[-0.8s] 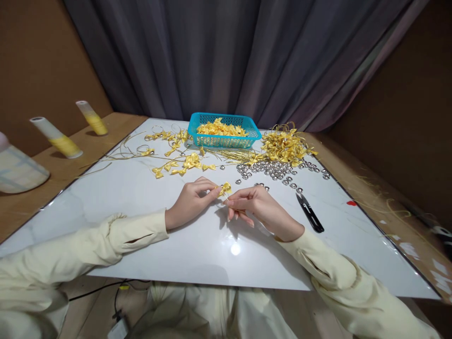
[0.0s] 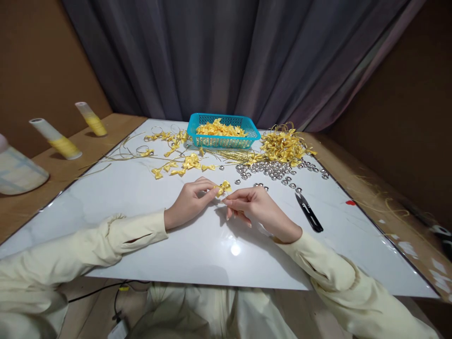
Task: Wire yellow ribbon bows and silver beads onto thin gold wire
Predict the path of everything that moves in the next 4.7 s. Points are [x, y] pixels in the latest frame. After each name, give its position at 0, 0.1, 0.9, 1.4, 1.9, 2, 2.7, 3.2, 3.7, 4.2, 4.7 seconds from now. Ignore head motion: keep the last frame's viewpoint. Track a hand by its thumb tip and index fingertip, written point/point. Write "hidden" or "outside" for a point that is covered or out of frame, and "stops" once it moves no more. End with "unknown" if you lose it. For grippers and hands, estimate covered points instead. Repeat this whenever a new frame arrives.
right hand: [225, 202]/[225, 212] [225, 202]/[225, 212] [224, 202]/[224, 211] [225, 201]/[226, 211] [225, 202]/[226, 212] [226, 203]/[226, 213] [225, 200]/[224, 210] [225, 198]/[224, 211] [236, 199]/[230, 204] [227, 198]/[229, 205] [224, 196]/[226, 204]

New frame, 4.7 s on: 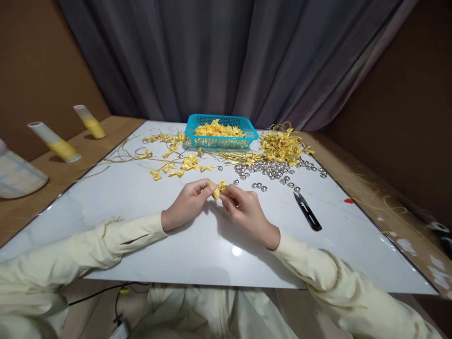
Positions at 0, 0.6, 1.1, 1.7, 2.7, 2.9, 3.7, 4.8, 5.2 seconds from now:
yellow ribbon bow: [220, 189] [219, 194] [219, 195] [221, 212] [227, 218] [227, 220] [226, 211] stops
left hand: [216, 186]/[214, 198] [217, 191]/[212, 202] [216, 193]/[215, 203] [221, 205]/[222, 212] [224, 216]/[218, 226] [225, 217]/[218, 228] [224, 206]/[223, 218] stops
right hand: [222, 196]/[224, 204] [222, 199]/[222, 212] [224, 204]/[220, 214] [225, 201]/[219, 181] [307, 141]/[333, 130] [305, 140]/[326, 133] [229, 215]/[233, 209] [228, 214]/[231, 212] [232, 221]/[229, 213]

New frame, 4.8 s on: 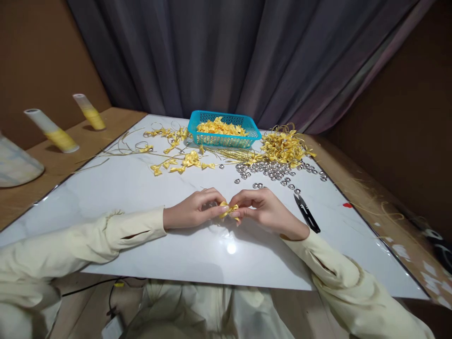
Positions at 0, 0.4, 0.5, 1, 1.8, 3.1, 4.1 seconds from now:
yellow ribbon bow: [228, 209] [229, 212] [230, 214] [229, 215] [228, 211] [225, 193] [228, 190]
thin gold wire: hidden hidden hidden hidden [231, 181] [232, 200] hidden
left hand: [226, 208]/[223, 213] [224, 207]/[221, 213] [225, 209]/[222, 214] [227, 210]/[225, 215] [226, 206]/[223, 213] [223, 191]/[223, 203] [227, 194]/[224, 207]
right hand: [230, 213]/[232, 211] [233, 220]/[229, 212] [234, 221]/[230, 212] [234, 210]/[225, 206] [240, 184]/[231, 182] [235, 200]/[237, 210] [225, 200]/[224, 210]

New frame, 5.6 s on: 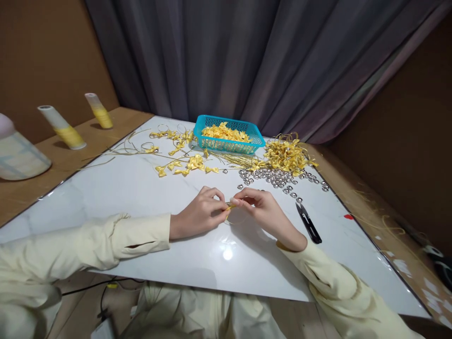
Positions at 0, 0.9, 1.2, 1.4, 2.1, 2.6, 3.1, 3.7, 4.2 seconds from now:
yellow ribbon bow: [230, 208] [230, 205] [235, 213] [235, 209] [229, 199] [232, 199] [233, 198] [234, 197] [238, 196]
thin gold wire: hidden hidden [234, 203] [234, 203] [226, 211] hidden hidden hidden hidden
left hand: [228, 210]/[226, 217] [227, 207]/[226, 213] [228, 217]/[225, 222] [228, 214]/[228, 218] [226, 201]/[225, 210] [229, 201]/[228, 214] [231, 201]/[233, 210] [234, 199]/[233, 206] [236, 195]/[235, 206]
right hand: [232, 200]/[233, 205] [242, 206]/[233, 216] [236, 201]/[237, 207] [239, 199]/[242, 207] [239, 213]/[231, 215] [227, 213]/[231, 214] [228, 210]/[229, 210] [231, 209]/[229, 212] [231, 206]/[229, 213]

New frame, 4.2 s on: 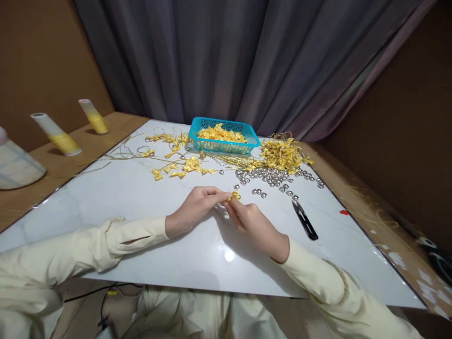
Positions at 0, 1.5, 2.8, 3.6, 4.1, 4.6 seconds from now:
yellow ribbon bow: [234, 196] [232, 216] [233, 212] stops
left hand: [232, 195]/[230, 206] [234, 214]/[232, 221] [235, 209]/[231, 215] [235, 211]/[231, 216] [234, 205]/[232, 216] [234, 206]/[232, 215]
right hand: [227, 207]/[226, 213] [231, 203]/[235, 188] [230, 195]/[242, 210] stops

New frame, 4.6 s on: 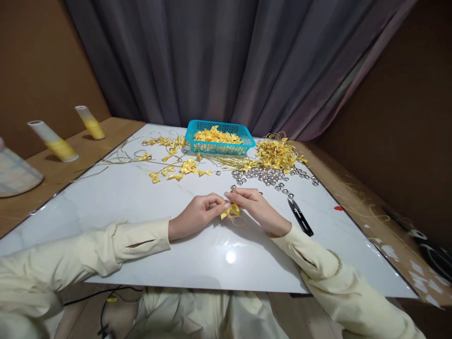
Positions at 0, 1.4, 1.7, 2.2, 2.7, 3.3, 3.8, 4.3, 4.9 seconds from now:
yellow ribbon bow: [230, 211] [231, 210] [232, 210] [231, 220] [231, 222] [231, 222] [230, 224] [228, 216] [230, 221]
thin gold wire: [237, 220] [236, 220] [237, 222] [254, 187] [243, 205] [233, 214] [232, 210] [238, 200] [236, 205]
left hand: [230, 205]/[229, 214] [229, 204]/[227, 213] [234, 207]/[230, 214] [236, 218]/[228, 221] [236, 220]/[229, 223] [235, 221]/[230, 225] [236, 223]/[229, 227] [234, 214]/[226, 218] [233, 221]/[227, 225]
right hand: [226, 193]/[238, 207] [229, 190]/[243, 204] [228, 190]/[243, 203] [272, 159]/[281, 174] [252, 179]/[253, 176] [239, 212]/[248, 222] [245, 207]/[244, 213] [244, 190]/[254, 206] [238, 192]/[250, 204]

